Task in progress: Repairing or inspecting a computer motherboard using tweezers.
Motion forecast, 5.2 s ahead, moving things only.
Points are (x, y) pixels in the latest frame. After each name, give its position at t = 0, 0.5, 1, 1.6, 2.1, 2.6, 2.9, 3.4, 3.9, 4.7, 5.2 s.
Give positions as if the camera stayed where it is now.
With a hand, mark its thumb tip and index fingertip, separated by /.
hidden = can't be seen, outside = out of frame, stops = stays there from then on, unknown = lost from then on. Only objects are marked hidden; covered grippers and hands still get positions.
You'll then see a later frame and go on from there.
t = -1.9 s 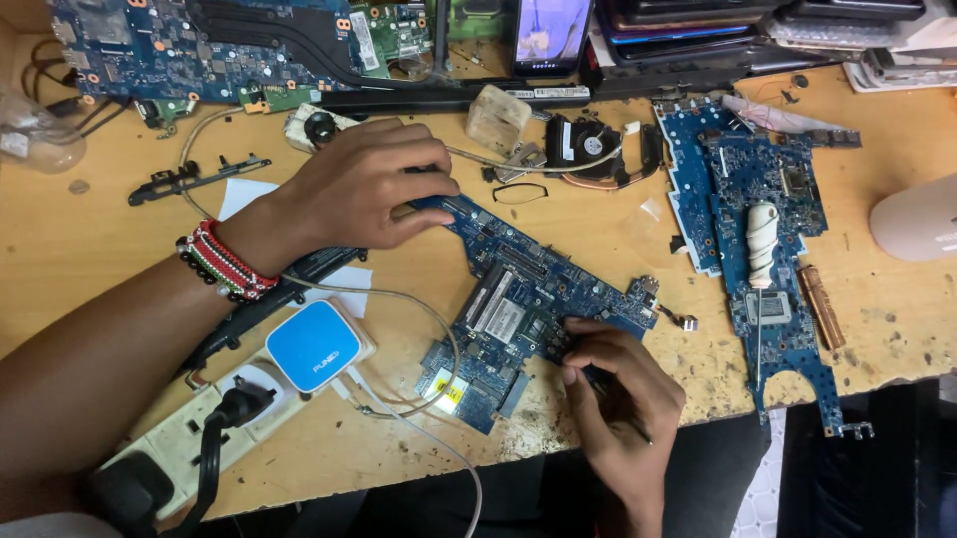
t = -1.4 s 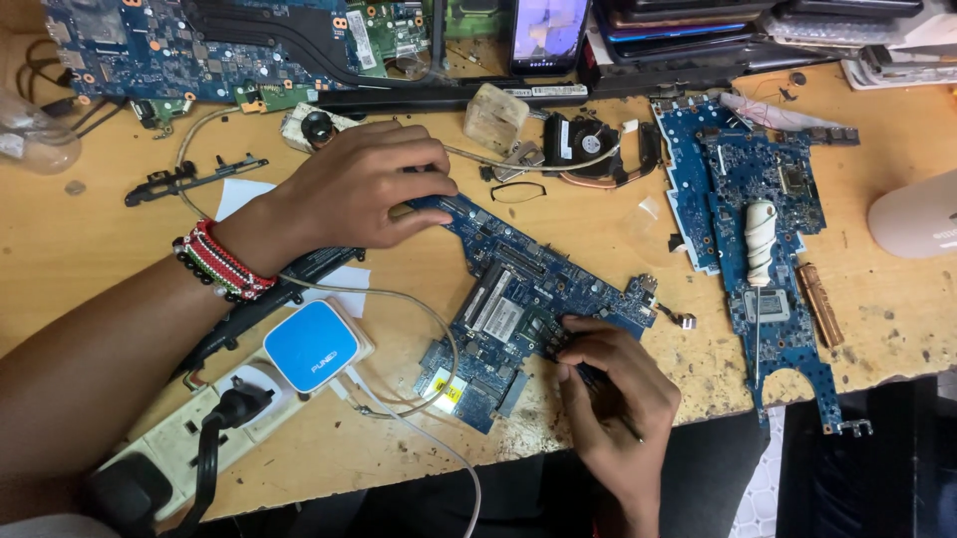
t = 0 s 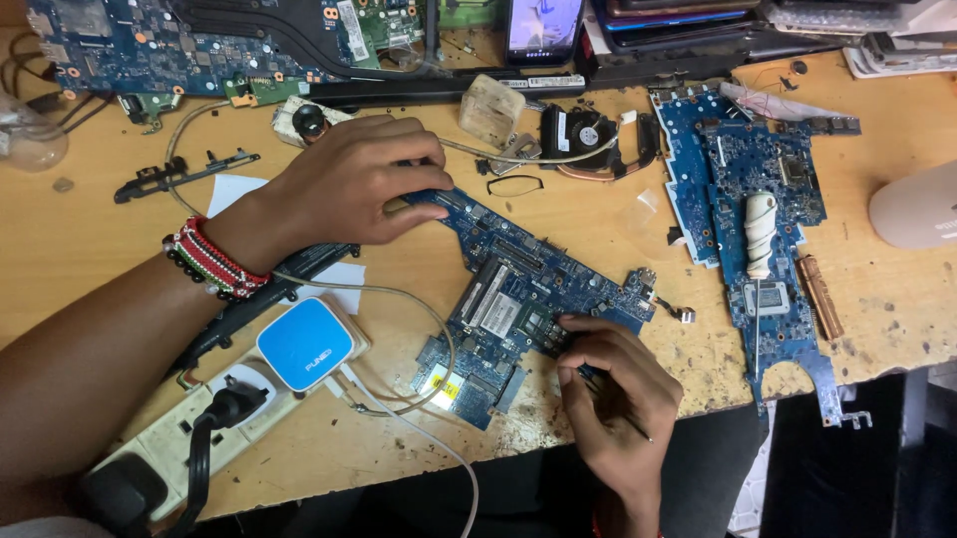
right hand: (567, 359)/(558, 371) (562, 362)/(555, 370) (578, 366)/(568, 375) (586, 368)/(576, 382) stops

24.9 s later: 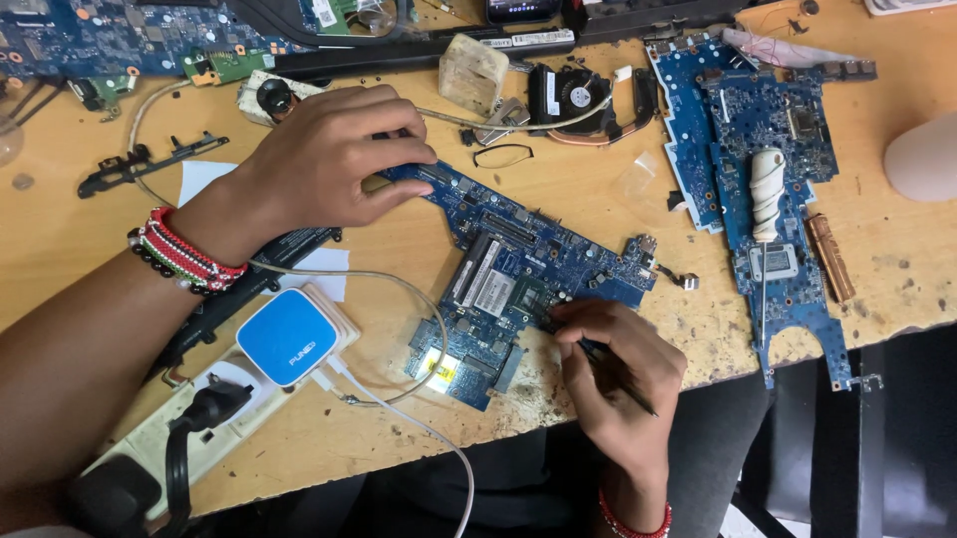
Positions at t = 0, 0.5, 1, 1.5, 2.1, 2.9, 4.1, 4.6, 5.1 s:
black tweezers: (598, 363) (617, 372) (618, 367) (616, 364) (612, 362) (614, 361) (617, 364) (611, 360) (610, 359)
right hand: (570, 340)/(556, 343) (580, 347)/(570, 355) (587, 339)/(574, 350) (587, 333)/(574, 345) (584, 328)/(571, 339) (586, 330)/(571, 339) (584, 336)/(573, 348) (582, 333)/(568, 343) (581, 330)/(567, 339)

